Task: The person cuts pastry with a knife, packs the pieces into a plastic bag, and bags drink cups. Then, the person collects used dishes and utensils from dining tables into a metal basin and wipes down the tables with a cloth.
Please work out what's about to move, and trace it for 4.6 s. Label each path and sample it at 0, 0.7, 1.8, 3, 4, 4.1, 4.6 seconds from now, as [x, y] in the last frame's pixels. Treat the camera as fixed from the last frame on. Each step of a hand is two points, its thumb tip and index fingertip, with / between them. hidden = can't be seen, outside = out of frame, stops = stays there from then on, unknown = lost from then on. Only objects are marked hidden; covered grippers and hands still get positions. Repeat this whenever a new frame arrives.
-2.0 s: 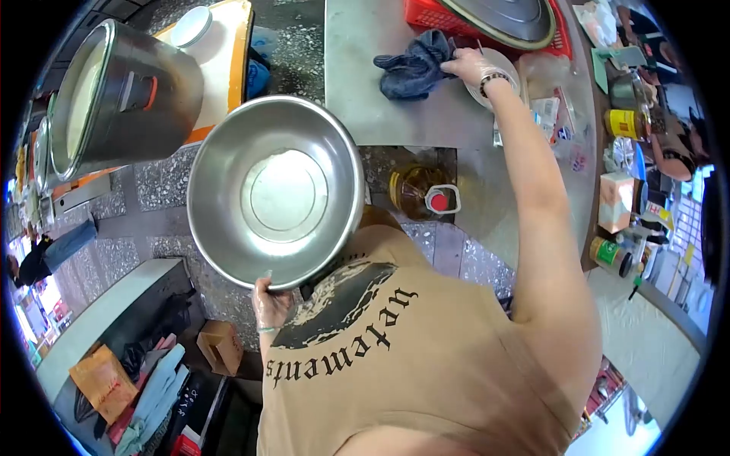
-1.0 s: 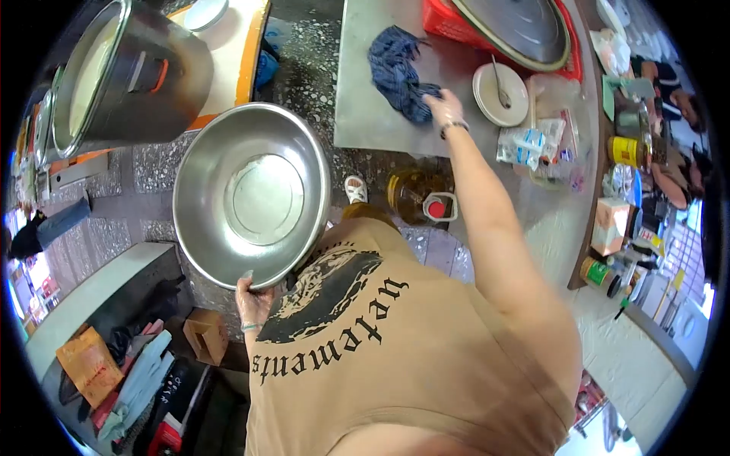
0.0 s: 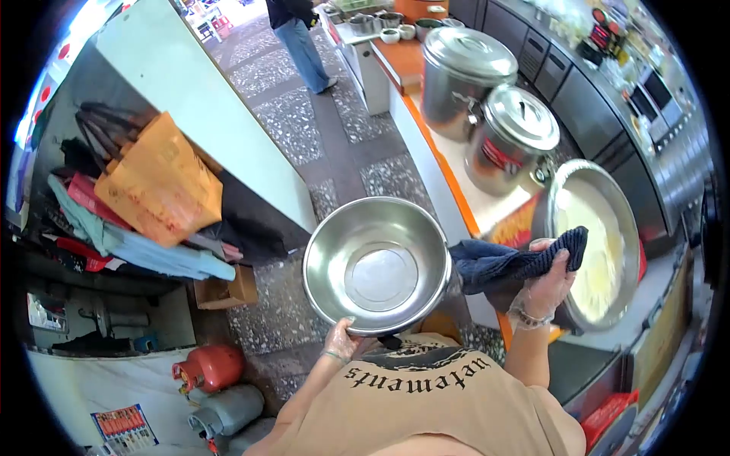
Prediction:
large metal basin: [376, 266] [305, 81] [194, 65] [167, 71] [167, 64] stops
blue striped cloth: [519, 260] [333, 42] [207, 37] [178, 68] [146, 72] [142, 83] [143, 95]
left hand: [351, 320]/[356, 314] [295, 95]/[299, 97] [193, 67]/[195, 68] [151, 75]/[149, 81] [143, 73]/[144, 73] [138, 82]/[138, 83] [140, 99]/[141, 99]
right hand: [564, 250]/[552, 242] [321, 29]/[325, 30] [202, 31]/[203, 31] [172, 64]/[174, 65] [141, 67]/[142, 68] [144, 74]/[146, 73] [152, 81]/[153, 82]

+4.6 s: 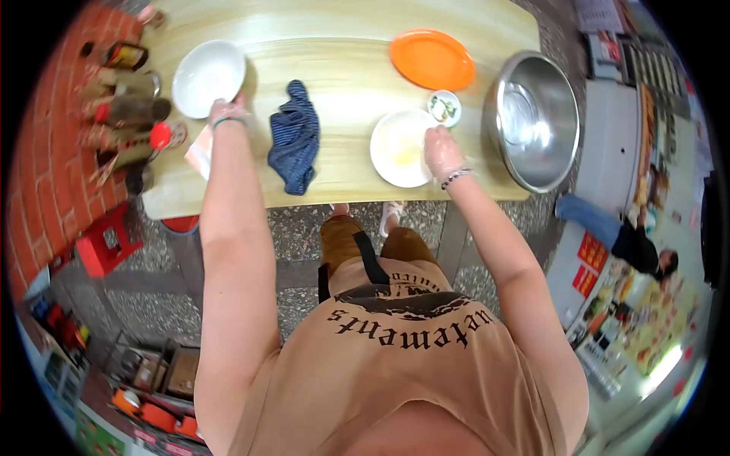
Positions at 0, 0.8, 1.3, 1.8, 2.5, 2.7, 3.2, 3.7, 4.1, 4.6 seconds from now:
round white bowl: [209, 79] [494, 154] [518, 129] stops
round white bowl: [405, 148] [472, 161] [506, 132] hidden hidden hidden hidden hidden hidden hidden
orange oval plate: [432, 60] [432, 60] [425, 59] [530, 44] [530, 96] stops
small dish with leftover greens: [444, 108] [444, 108] [444, 108] [444, 108] [427, 99] [496, 81] [494, 103] stops
pair of wooden chopsticks: [437, 171] [512, 150] [543, 124] [565, 145] [561, 160] [563, 165] [562, 167] [493, 169] [341, 198] hidden
left hand: [217, 91]/[220, 87] [486, 159]/[472, 120] [415, 54]/[382, 54] [555, 67]/[550, 59] [420, 103]/[413, 103] [495, 83]/[488, 82] [455, 137]/[456, 122] [446, 166]/[446, 162] [286, 232]/[284, 232] [152, 248]/[152, 249]
right hand: [434, 144]/[433, 142] [512, 161]/[505, 159] [543, 132]/[538, 130] [564, 130]/[558, 127] [561, 148]/[554, 144] [563, 152]/[557, 148] [561, 157]/[553, 151] [491, 175]/[485, 172] [322, 193]/[326, 194] [162, 259]/[166, 246]

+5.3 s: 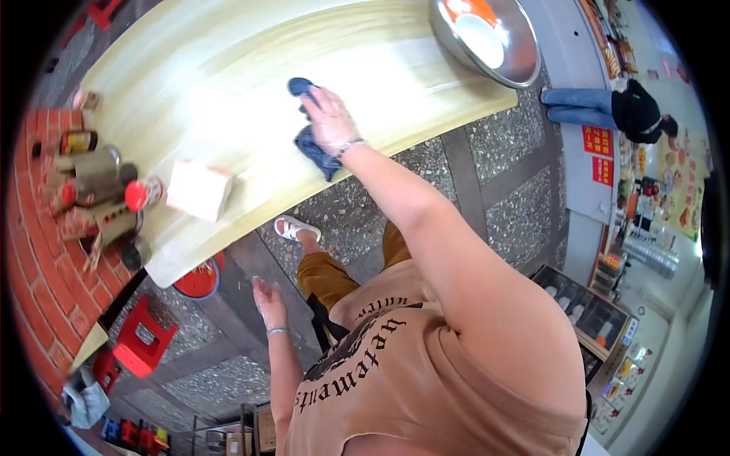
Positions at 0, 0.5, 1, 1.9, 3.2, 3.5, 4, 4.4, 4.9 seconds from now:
large metal basin: [487, 36] [487, 36] [486, 26] outside hidden hidden hidden [29, 219] [40, 231]
blue striped cloth: [315, 131] [518, 92] [573, 79] outside hidden hidden hidden hidden [29, 273]
round white bowl: [479, 40] [479, 40] [479, 42] outside hidden hidden hidden [41, 227] [59, 234]
orange oval plate: [470, 10] [470, 10] [477, 9] outside hidden hidden hidden [23, 243] [30, 243]
small dish with leftover greens: [441, 25] [441, 25] [440, 25] outside hidden hidden hidden [31, 247] [60, 257]
left hand: [272, 288]/[255, 278] [466, 147]/[443, 133] [499, 70]/[490, 72] outside unknown
right hand: [320, 115]/[307, 98] [525, 91]/[523, 84] [593, 80]/[592, 69] outside unknown

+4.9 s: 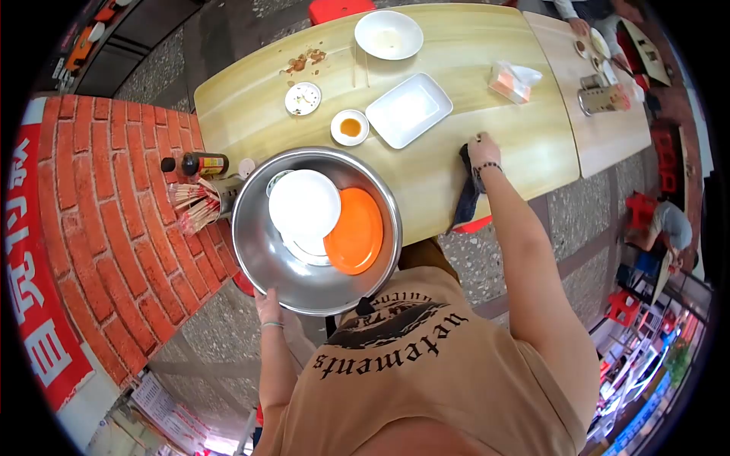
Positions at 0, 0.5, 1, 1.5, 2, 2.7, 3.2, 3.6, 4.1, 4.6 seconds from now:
small dish with brown sauce: [350, 128] [351, 125] [376, 64] [383, 49] [369, 84] [302, 204] [311, 199] stops
round white bowl: [389, 34] [389, 34] [389, 34] [389, 34] [360, 83] [301, 204] [312, 198] stops
white rectangular plate: [408, 111] [433, 109] [451, 108] [451, 112] [466, 101] [352, 245] [341, 247] stops
small white dish with food bits: [302, 98] [302, 98] [302, 98] [302, 98] [302, 98] [302, 98] [302, 98] [308, 100] [279, 205] [307, 220]
pair of wooden chopsticks: [359, 68] [359, 68] [359, 68] [359, 68] [359, 68] [359, 68] [359, 68] [365, 51] [361, 168] [324, 275]
left hand: [274, 287]/[260, 279] [337, 115]/[331, 109] [365, 53]/[360, 55] [365, 47]/[359, 49] [329, 106]/[328, 103] [280, 227]/[272, 223] [272, 118]/[261, 112] [288, 105]/[288, 108] [259, 215]/[255, 211] [310, 287]/[286, 271]
right hand: [474, 138]/[482, 134] [463, 96]/[462, 96] [478, 96]/[476, 98] [477, 99]/[476, 102] [496, 77]/[492, 78] [376, 218]/[371, 198] [363, 63]/[391, 49] [378, 62]/[381, 57] [361, 164]/[373, 169] [337, 277]/[344, 268]

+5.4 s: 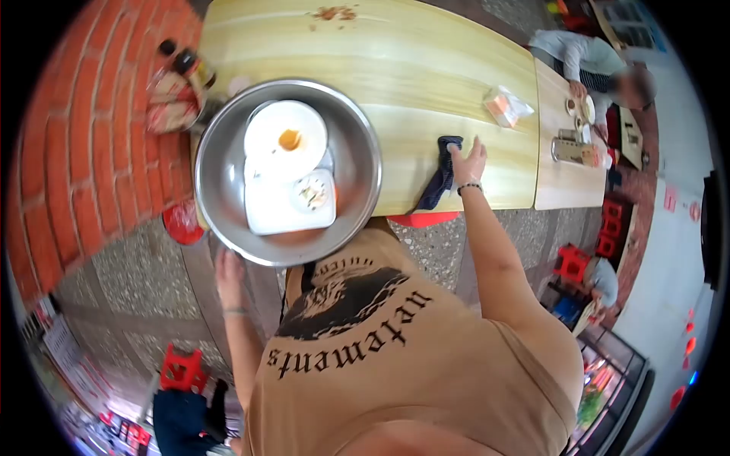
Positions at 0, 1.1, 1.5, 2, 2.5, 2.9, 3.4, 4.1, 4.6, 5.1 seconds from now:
large metal basin: [289, 172] [287, 174] [286, 174] [286, 178] [296, 225] [292, 245] [332, 133] [372, 83] [369, 90] [365, 86]
blue striped cloth: [441, 171] outside [334, 45] [374, 100] [381, 98] [392, 120] [415, 135] [375, 154] [325, 176] [310, 170]
orange oval plate: hidden [330, 196] [331, 196] [331, 198] [340, 236] [333, 253] [368, 166] [338, 118] hidden hidden
small dish with brown sauce: [290, 140] [285, 145] [285, 146] [283, 145] [290, 189] [284, 210] [325, 97] [387, 55] stops
round white bowl: [286, 139] [282, 150] [282, 151] [280, 148] [287, 194] [281, 214] [325, 96] [387, 52] stops
white rectangular plate: [287, 203] [289, 206] [290, 210] [289, 212] [303, 256] [297, 273] [316, 174] [350, 94] [357, 97] [358, 92]
small white dish with food bits: [311, 193] [311, 197] [309, 200] [308, 201] [319, 244] [311, 259] [331, 162] [369, 96] [376, 97] [377, 93]
pile of brown food scraps: [334, 15] [317, 22] [328, 79] [376, 148] [376, 148] [376, 148] [367, 151] [353, 156] [305, 183] [298, 178]
left hand: [227, 256]/[223, 249] [260, 248]/[252, 250] [259, 250]/[252, 252] [279, 263]/[277, 257] [297, 308]/[293, 299] [292, 328]/[288, 318] [292, 222]/[289, 214] [323, 103]/[323, 106] [316, 109]/[318, 110] [251, 209]/[242, 198]
right hand: [448, 150]/[475, 139] outside [330, 64]/[314, 53] [386, 96]/[374, 90] [380, 112]/[366, 99] [402, 101]/[388, 97] [407, 125]/[402, 105] [367, 154]/[369, 142] [311, 175]/[308, 156] [317, 167]/[314, 148]

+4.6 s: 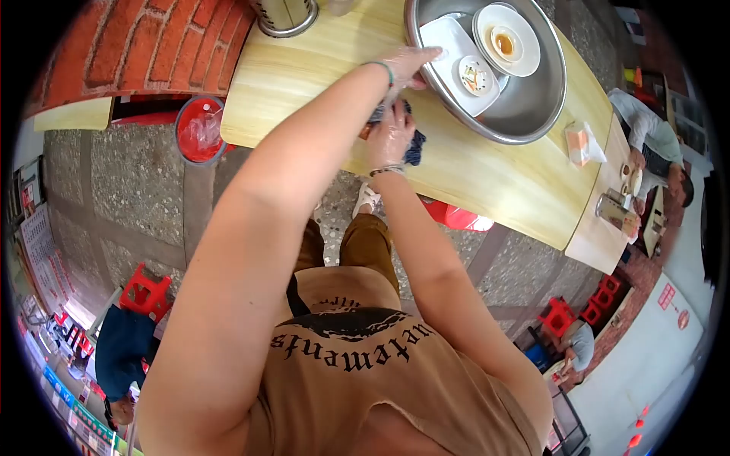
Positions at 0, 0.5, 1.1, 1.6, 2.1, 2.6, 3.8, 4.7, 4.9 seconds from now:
large metal basin: [486, 63] [484, 57] [484, 57] [484, 57] [484, 57] [484, 57] [484, 57] [495, 47] [492, 61]
blue striped cloth: [401, 131] [388, 116] [274, 100] [202, 124] [175, 136] [154, 129] [319, 57] [561, 227] [508, 178]
orange oval plate: hidden hidden hidden hidden hidden hidden hidden [469, 94] [469, 110]
round white bowl: [508, 40] [506, 40] [506, 40] [506, 40] [506, 40] [506, 40] [506, 40] [517, 40] [518, 52]
small white dish with food bits: [474, 76] [477, 74] [477, 74] [477, 74] [477, 74] [477, 74] [477, 74] [463, 66] [459, 81]
pile of brown food scraps: [366, 132] [361, 124] [275, 123] [221, 131] [176, 144] hidden hidden hidden hidden
left hand: [436, 49]/[430, 55] [300, 133]/[292, 117] [256, 141]/[232, 138] [188, 141]/[192, 121] [154, 156]/[161, 142] [139, 168]/[150, 163] [214, 213]/[210, 205] [423, 50]/[415, 50] [416, 76]/[411, 71]
right hand: [383, 124]/[390, 101] [395, 118]/[401, 94] [285, 115]/[275, 94] [211, 132]/[201, 115] [169, 124]/[170, 117] [156, 128]/[159, 124] [306, 82]/[305, 72] [556, 234]/[566, 227] [494, 202]/[496, 182]

